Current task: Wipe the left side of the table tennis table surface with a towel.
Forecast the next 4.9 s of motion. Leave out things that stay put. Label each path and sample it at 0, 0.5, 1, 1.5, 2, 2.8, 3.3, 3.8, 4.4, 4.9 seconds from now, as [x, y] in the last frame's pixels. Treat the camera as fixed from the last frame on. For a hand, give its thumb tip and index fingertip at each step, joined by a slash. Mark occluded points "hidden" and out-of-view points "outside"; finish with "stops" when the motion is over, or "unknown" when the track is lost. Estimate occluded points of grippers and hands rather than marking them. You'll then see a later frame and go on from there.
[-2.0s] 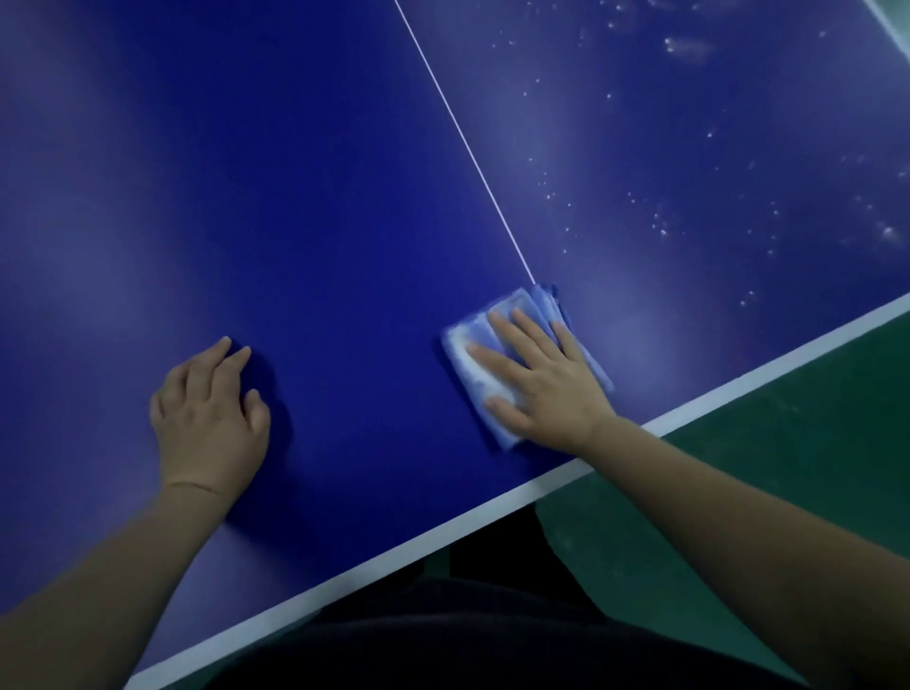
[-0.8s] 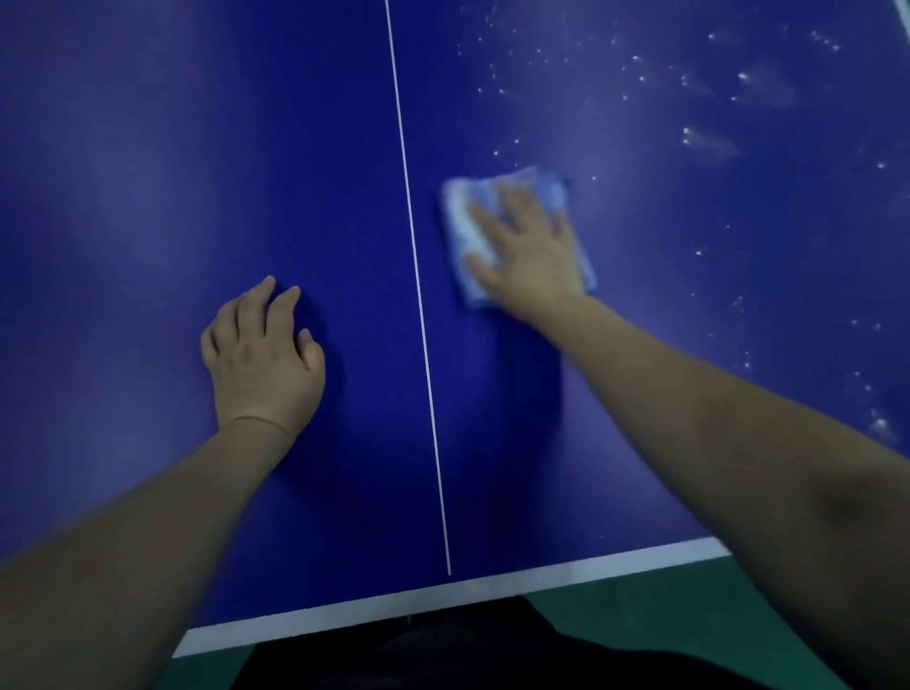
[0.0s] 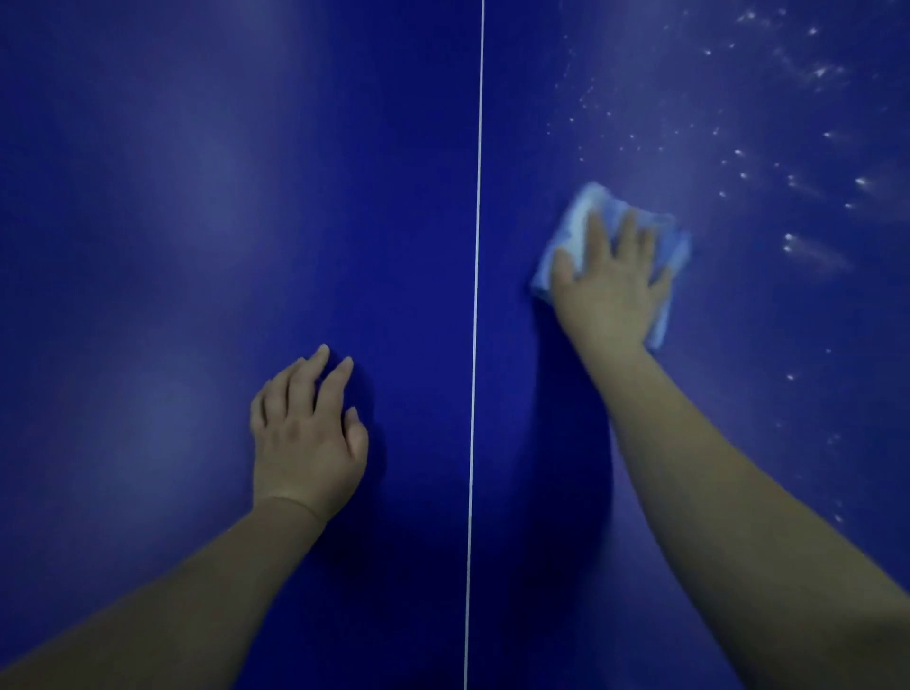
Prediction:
blue and white folded towel: [613, 263] [692, 196] [741, 255] [687, 336] [617, 448] [789, 583] [806, 666] [825, 635] [754, 325] [637, 510]
right hand: [571, 255]/[602, 217] [634, 193]/[668, 161] [697, 241]/[734, 214] [661, 338]/[681, 294] [575, 460]/[587, 401] [740, 545]/[803, 520] [740, 628]/[789, 590] [772, 605]/[822, 573] [708, 324]/[733, 281] [627, 532]/[629, 469]

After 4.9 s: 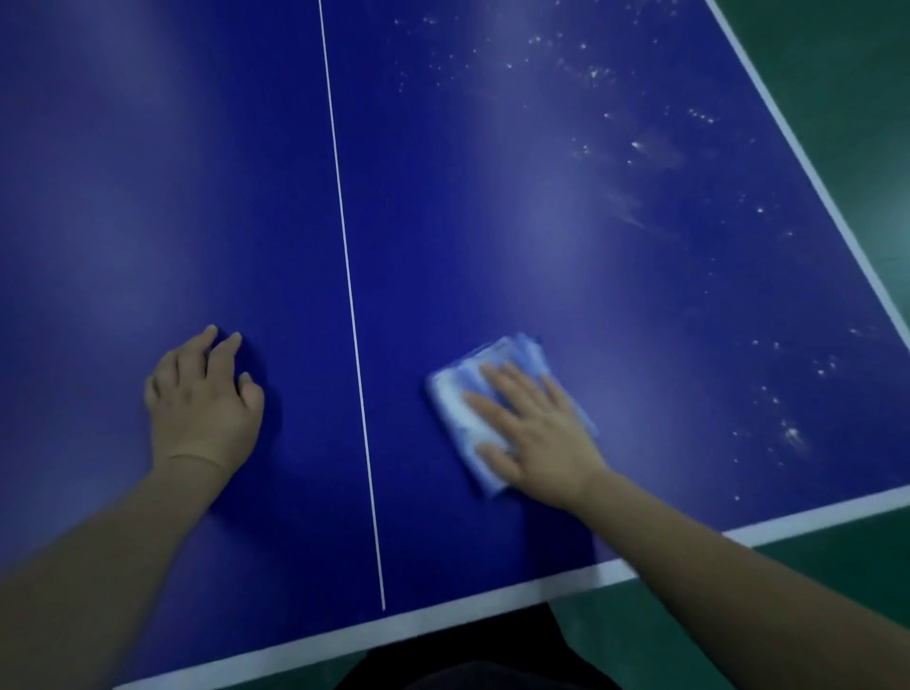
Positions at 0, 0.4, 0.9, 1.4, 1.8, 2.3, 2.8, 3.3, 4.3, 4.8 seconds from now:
blue and white folded towel: [509, 411] [596, 453] [881, 416] outside [863, 437] [867, 410] [898, 416] [836, 405] [766, 384] [885, 428]
left hand: [239, 377]/[223, 344] [322, 418]/[311, 383] [588, 420]/[576, 384] [614, 409]/[594, 377] [611, 408]/[593, 375] [614, 409]/[594, 375] [612, 410]/[592, 376] [612, 410]/[591, 376] [608, 413]/[591, 378] [616, 410]/[595, 376]
right hand: [503, 429]/[498, 382] [555, 470]/[566, 423] [847, 410]/[864, 381] [902, 435]/[892, 399] [858, 449]/[844, 407] [833, 414]/[839, 379] [877, 420]/[891, 392] [802, 410]/[808, 373] [735, 401]/[730, 361] [835, 429]/[832, 392]

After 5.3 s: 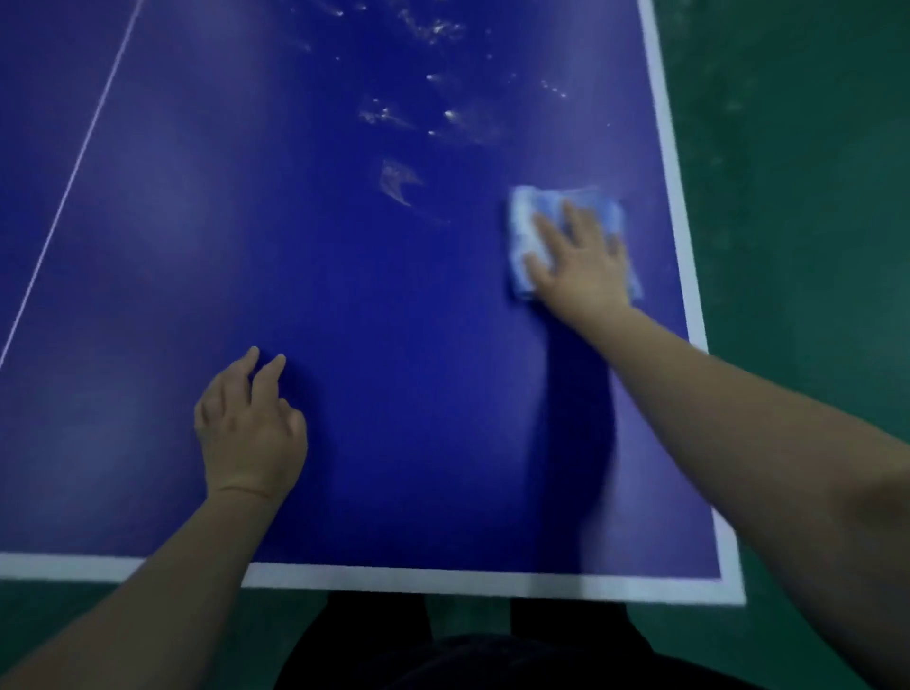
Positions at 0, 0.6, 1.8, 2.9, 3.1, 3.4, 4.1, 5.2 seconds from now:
blue and white folded towel: [572, 243] [633, 214] [548, 195] [425, 188] [382, 71] [461, 140] [520, 157] [558, 152]
left hand: [277, 409]/[270, 368] [467, 390]/[436, 361] [505, 324]/[466, 321] [513, 314]/[468, 325] stops
right hand: [532, 260]/[541, 220] [606, 248]/[593, 206] [560, 230]/[518, 214] [432, 211]/[389, 198] [390, 94]/[363, 72] [461, 175]/[427, 151] [532, 169]/[491, 161] [571, 179]/[530, 169]

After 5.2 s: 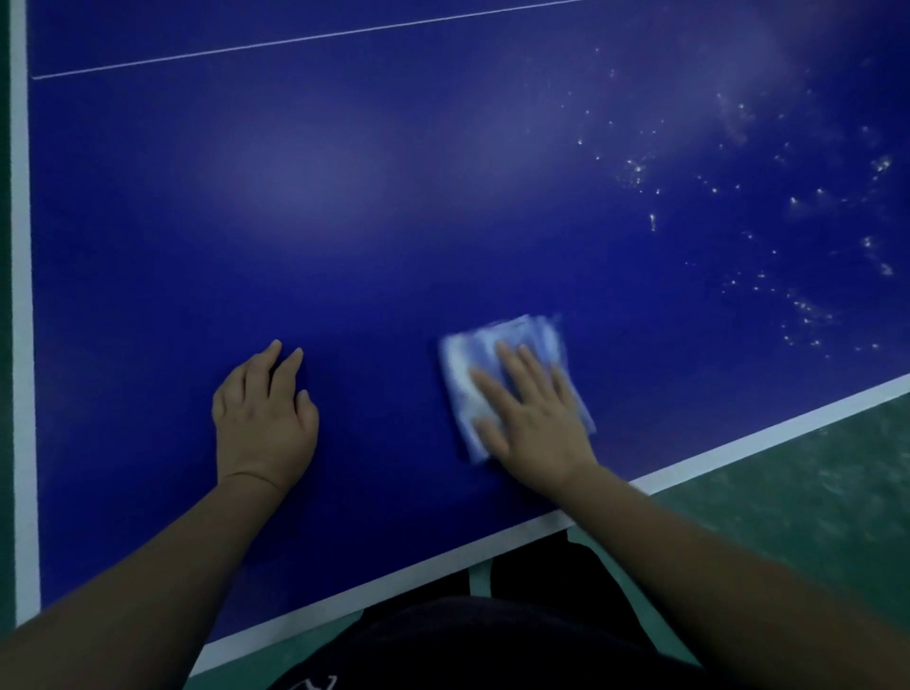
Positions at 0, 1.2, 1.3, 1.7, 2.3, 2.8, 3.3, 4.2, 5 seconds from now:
blue and white folded towel: [513, 386] [548, 320] [473, 342] [665, 302] [547, 255] [476, 447] [500, 369] [670, 322] [709, 173]
left hand: [299, 394]/[287, 357] [297, 393]/[287, 357] [296, 393]/[287, 356] [297, 394]/[287, 356] [283, 397]/[280, 361] [284, 397]/[282, 363] [286, 396]/[281, 361] [512, 298]/[496, 268] [509, 298]/[489, 267]
right hand: [486, 410]/[484, 365] [512, 335]/[526, 296] [443, 381]/[442, 337] [618, 316]/[637, 290] [514, 280]/[527, 245] [462, 488]/[444, 439] [470, 415]/[470, 369] [646, 352]/[636, 314] [683, 190]/[685, 161]

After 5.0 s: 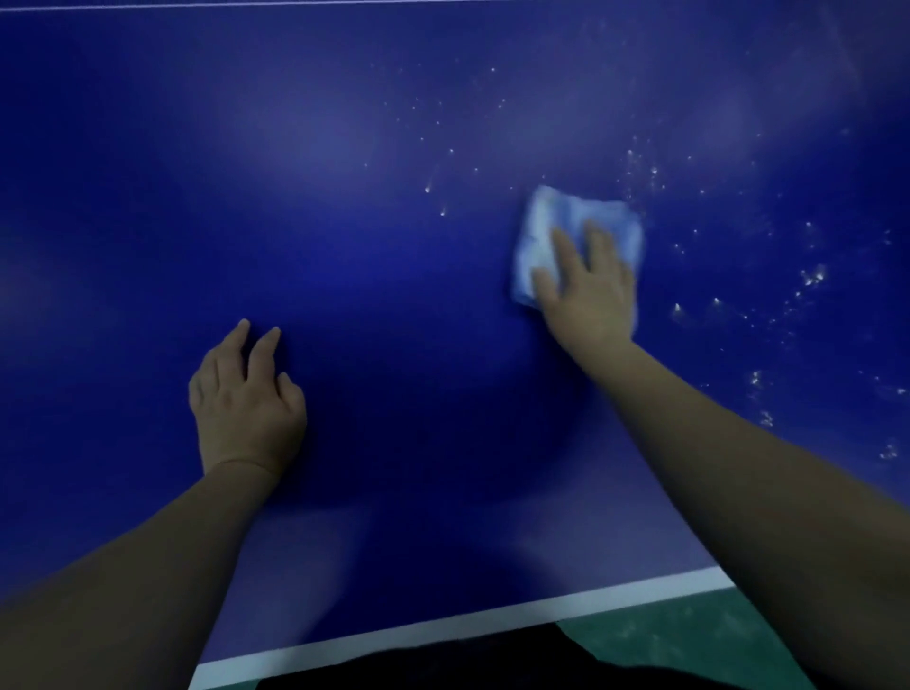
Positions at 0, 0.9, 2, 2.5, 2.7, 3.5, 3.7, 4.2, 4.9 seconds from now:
blue and white folded towel: [577, 258] [375, 213] [453, 35] [452, 217] [493, 165] [574, 252] [446, 330] [543, 380] [517, 438]
right hand: [539, 274]/[558, 236] [350, 240]/[346, 196] [423, 56]/[435, 28] [416, 239]/[428, 200] [481, 191]/[499, 157] [529, 284]/[556, 254] [401, 350]/[415, 305] [507, 402]/[531, 364] [461, 465]/[481, 416]

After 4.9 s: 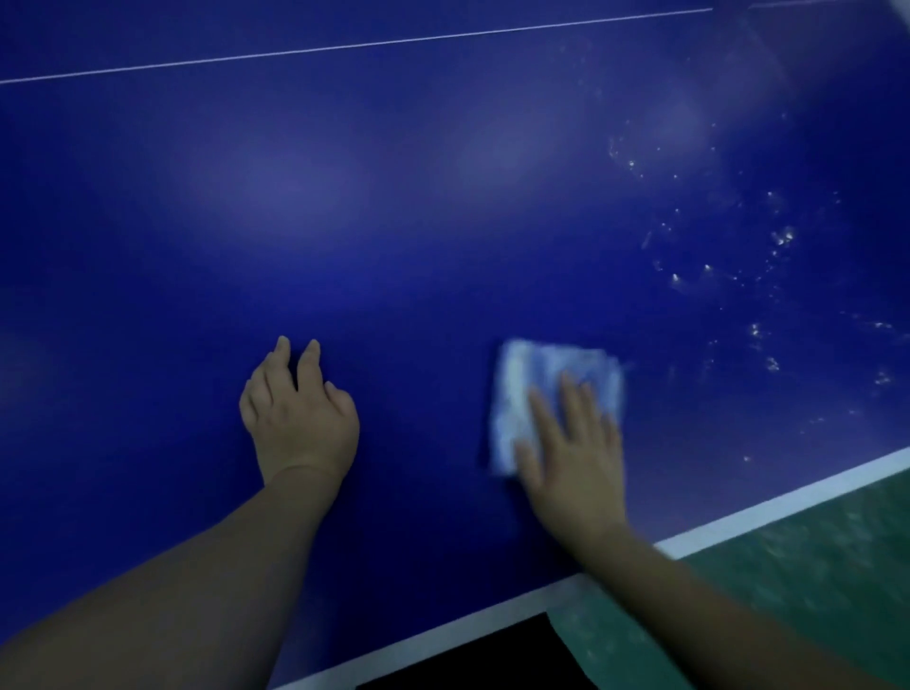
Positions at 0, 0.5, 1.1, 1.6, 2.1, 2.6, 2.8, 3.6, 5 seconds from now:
blue and white folded towel: [557, 411] [656, 378] [815, 454] [854, 430] [781, 309] [664, 239] [761, 262] [657, 299] [710, 222]
left hand: [323, 389]/[304, 350] [325, 388]/[306, 349] [480, 412]/[478, 371] [537, 367]/[525, 332] [541, 364]/[526, 328] [537, 363]/[517, 325] [539, 364]/[518, 326] [540, 362]/[518, 326] [536, 329]/[519, 296]
right hand: [509, 445]/[518, 397] [624, 397]/[641, 360] [784, 466]/[798, 434] [793, 440]/[808, 411] [746, 327]/[757, 297] [665, 263]/[665, 229] [719, 289]/[728, 260] [657, 323]/[646, 282] [684, 252]/[689, 220]

